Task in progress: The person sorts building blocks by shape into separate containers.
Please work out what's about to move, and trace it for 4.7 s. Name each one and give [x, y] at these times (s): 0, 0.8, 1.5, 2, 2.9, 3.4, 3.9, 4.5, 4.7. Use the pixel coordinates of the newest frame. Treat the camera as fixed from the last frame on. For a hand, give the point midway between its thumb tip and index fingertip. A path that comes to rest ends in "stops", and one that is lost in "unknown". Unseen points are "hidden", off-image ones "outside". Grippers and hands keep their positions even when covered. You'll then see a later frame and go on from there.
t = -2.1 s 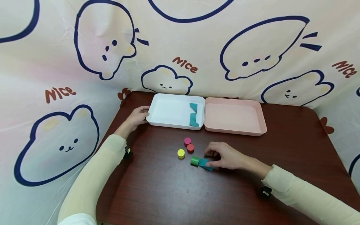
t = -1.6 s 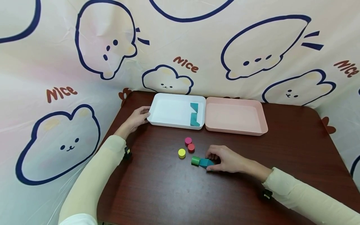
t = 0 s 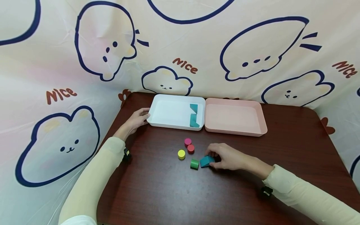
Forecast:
teal wooden block: [206, 161] [207, 160] [206, 150] [203, 142] [195, 127] [191, 122] [188, 118] [185, 115] [185, 115]
right hand: [203, 160] [203, 160] [203, 149] [200, 141] [192, 128] [189, 122] [184, 117] [182, 115] [182, 114]

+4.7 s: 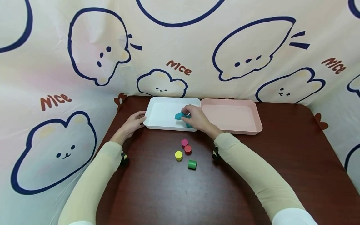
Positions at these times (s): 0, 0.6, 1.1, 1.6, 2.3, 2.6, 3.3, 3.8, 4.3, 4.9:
teal wooden block: [181, 116] [180, 117] [181, 124] stops
left hand: [143, 114] [142, 114] [142, 114] [143, 114] [141, 112] [145, 110] [172, 119] [183, 135] [184, 142] [183, 143]
right hand: [178, 115] [177, 116] [178, 117] [179, 119] [190, 123] [197, 123] [215, 123] [234, 120] [250, 115] [259, 113]

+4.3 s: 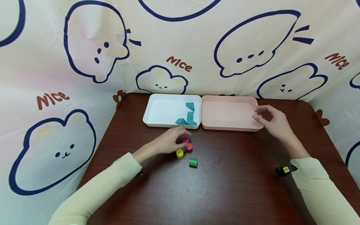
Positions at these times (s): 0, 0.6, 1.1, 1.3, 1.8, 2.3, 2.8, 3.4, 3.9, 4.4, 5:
magenta cylinder block: [186, 141] [186, 140] [186, 140] [185, 140] [185, 138] [185, 137] [189, 128] [203, 118] [209, 116] [213, 122] [214, 124]
right hand: [251, 112] [261, 110] [259, 112] [257, 113] stops

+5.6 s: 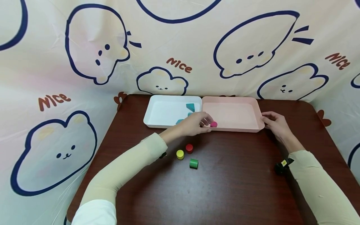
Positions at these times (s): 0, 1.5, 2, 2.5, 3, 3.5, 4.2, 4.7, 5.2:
red cylinder block: [189, 148] [189, 148] [190, 148] [191, 146] [197, 140] [202, 134] [206, 126] [209, 119] [208, 120]
left hand: [208, 126] [189, 148] [188, 149] [190, 148] [195, 142] [201, 134] [205, 126] [207, 119] [206, 119]

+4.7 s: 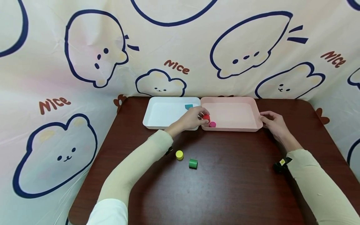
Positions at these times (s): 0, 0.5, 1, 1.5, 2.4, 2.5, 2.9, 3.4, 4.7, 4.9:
left hand: [205, 119] [204, 120] [204, 120] [204, 120] [196, 134] [195, 135] [189, 138] [184, 144] [176, 155] [177, 154]

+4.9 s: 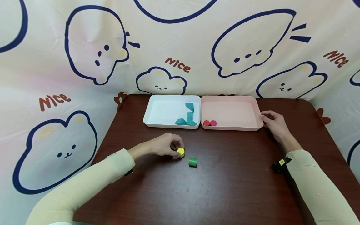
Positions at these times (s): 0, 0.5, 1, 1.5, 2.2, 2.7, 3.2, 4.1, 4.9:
yellow cylinder block: [181, 152] [192, 143] [202, 129] [209, 120] [208, 112] [207, 114] [205, 117] stops
left hand: [177, 152] [190, 144] [200, 130] [207, 120] [207, 112] [205, 114] [204, 114] [203, 118] [200, 137]

